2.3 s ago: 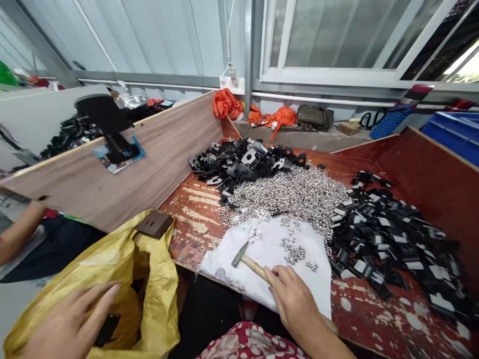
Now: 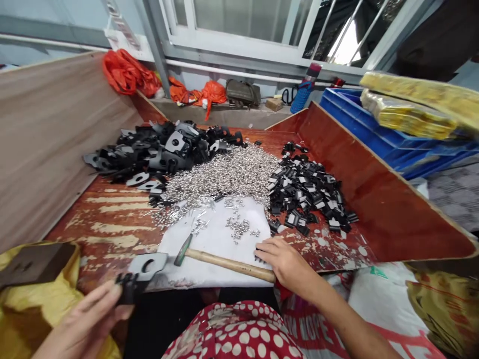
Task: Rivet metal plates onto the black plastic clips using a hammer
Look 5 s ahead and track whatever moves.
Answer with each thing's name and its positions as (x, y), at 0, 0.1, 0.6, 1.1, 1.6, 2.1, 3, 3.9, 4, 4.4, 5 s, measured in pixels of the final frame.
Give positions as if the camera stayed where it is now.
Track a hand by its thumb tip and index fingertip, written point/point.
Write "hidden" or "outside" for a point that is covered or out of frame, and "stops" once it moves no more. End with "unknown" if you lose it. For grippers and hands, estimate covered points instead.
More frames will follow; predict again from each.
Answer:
black plastic clip with plate: (141, 274) (163, 279) (215, 265) (190, 273) (175, 266) (180, 267) (178, 274) (179, 275) (180, 274) (181, 273) (183, 272)
small black hinge piece: (260, 256) (254, 256) (212, 261) (188, 276) hidden hidden hidden hidden hidden hidden hidden
left hand: (124, 282)/(130, 284) (149, 292)/(153, 286) (213, 270)/(219, 270) (189, 278)/(195, 287) (174, 277)/(179, 282) (181, 278)/(176, 296) (170, 277)/(169, 294) (173, 278)/(170, 290) (172, 280)/(171, 287) unknown
right hand: (269, 258)/(252, 254) (265, 257)/(250, 253) (221, 257)/(206, 256) (201, 272)/(181, 277) (194, 242)/(197, 246) (205, 246)/(195, 246) (214, 218)/(207, 223) (220, 247)/(222, 229) (227, 247)/(226, 228) (309, 247)/(305, 246) (276, 224)/(270, 224)

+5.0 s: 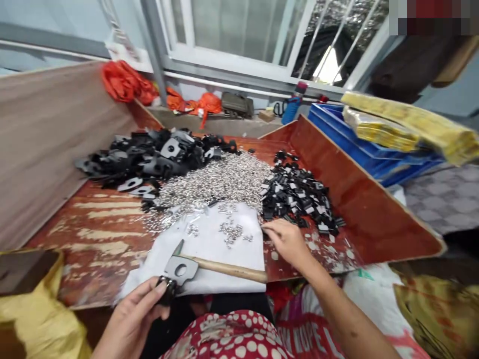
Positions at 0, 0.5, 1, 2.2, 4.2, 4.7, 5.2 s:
black plastic clip with plate: (177, 275) (163, 277) (162, 273) (148, 324) hidden hidden hidden
black plastic clip with plate: hidden hidden hidden hidden hidden (152, 190) (82, 218)
thin metal pin: hidden hidden (200, 227) (145, 320) hidden hidden hidden
left hand: (170, 285)/(166, 291) (156, 285)/(155, 296) (139, 272)/(154, 277) (142, 320)/(150, 318) unknown
right hand: (269, 228)/(263, 228) (192, 221)/(193, 225) (201, 228)/(198, 231) (157, 320)/(149, 331) (216, 271)/(201, 266) (218, 273)/(203, 268) (211, 269)/(207, 269)

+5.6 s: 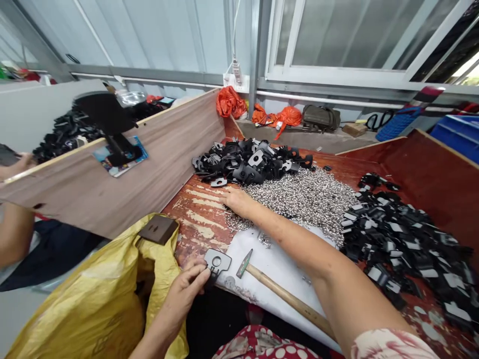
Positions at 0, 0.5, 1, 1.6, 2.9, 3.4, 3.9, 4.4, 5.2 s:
black plastic clip with plate: (215, 266) (239, 255) (259, 240) (261, 244) (282, 275) (277, 280) (272, 289) (250, 275) (261, 278)
small black hinge piece: hidden (255, 213) (277, 215) (275, 227) (282, 271) (276, 278) (269, 293) hidden hidden
left hand: (210, 267)/(209, 280) (235, 263)/(237, 260) (261, 248)/(256, 254) (263, 254)/(259, 259) (287, 279)/(288, 284) (277, 287)/(281, 287) (272, 297)/(273, 301) (253, 291)/(249, 293) (259, 282)/(250, 296)
right hand: (226, 199)/(223, 202) (262, 215)/(257, 214) (285, 217)/(276, 214) (285, 232)/(276, 228) (288, 267)/(274, 262) (283, 277)/(271, 269) (278, 300)/(261, 284) (279, 263)/(276, 270) (285, 235)/(286, 242)

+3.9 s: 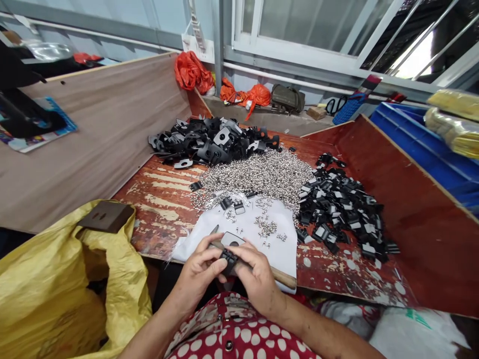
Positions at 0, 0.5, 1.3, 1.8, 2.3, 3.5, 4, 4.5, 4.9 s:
wooden-handled hammer: (258, 264) (258, 264) (258, 264) (258, 264) hidden (259, 257) (248, 270) (245, 257) (245, 258)
black plastic clip with plate: (230, 253) (211, 246) (221, 247) (222, 237) (221, 244) (210, 279) (209, 284) (30, 335) hidden
thin metal pin: hidden hidden hidden (236, 232) (219, 247) hidden hidden hidden hidden
left hand: (229, 259)/(232, 263) (213, 258)/(211, 262) (218, 250)/(210, 264) (205, 233)/(214, 241) (217, 239)/(220, 243) (204, 261)/(215, 267) (201, 263)/(211, 271) (25, 303)/(41, 302) (172, 169)/(170, 161)
right hand: (236, 262)/(220, 251) (242, 234)/(239, 240) (249, 209)/(250, 215) (244, 229)/(240, 232) (229, 250)/(221, 257) (273, 274)/(260, 254) (264, 281)/(248, 261) (248, 261)/(236, 255) (250, 261)/(236, 257)

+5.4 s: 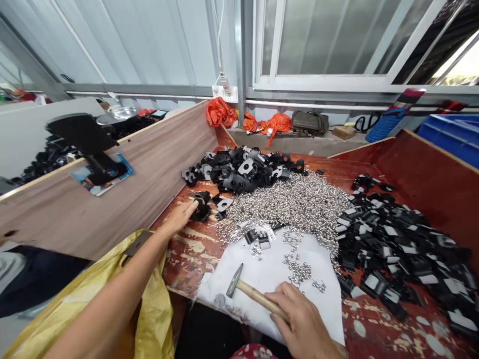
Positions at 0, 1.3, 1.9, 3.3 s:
black plastic clip with plate: (200, 207) (186, 229) (183, 271) (178, 268)
black plastic clip with plate: (202, 197) (186, 220) stops
left hand: (201, 202)/(202, 201) (174, 231)/(177, 229) (168, 281)/(170, 271) (214, 272)/(221, 262)
right hand: (280, 314)/(263, 304) (278, 313)/(264, 301) (226, 234)/(225, 240) (241, 274)/(234, 277)

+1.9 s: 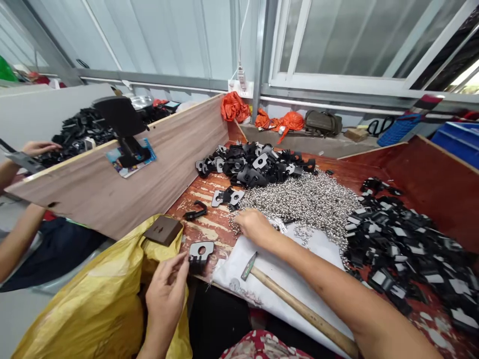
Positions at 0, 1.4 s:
left hand: (189, 263)/(189, 254) (229, 258)/(235, 250)
right hand: (241, 225)/(239, 230) (256, 262)/(250, 264)

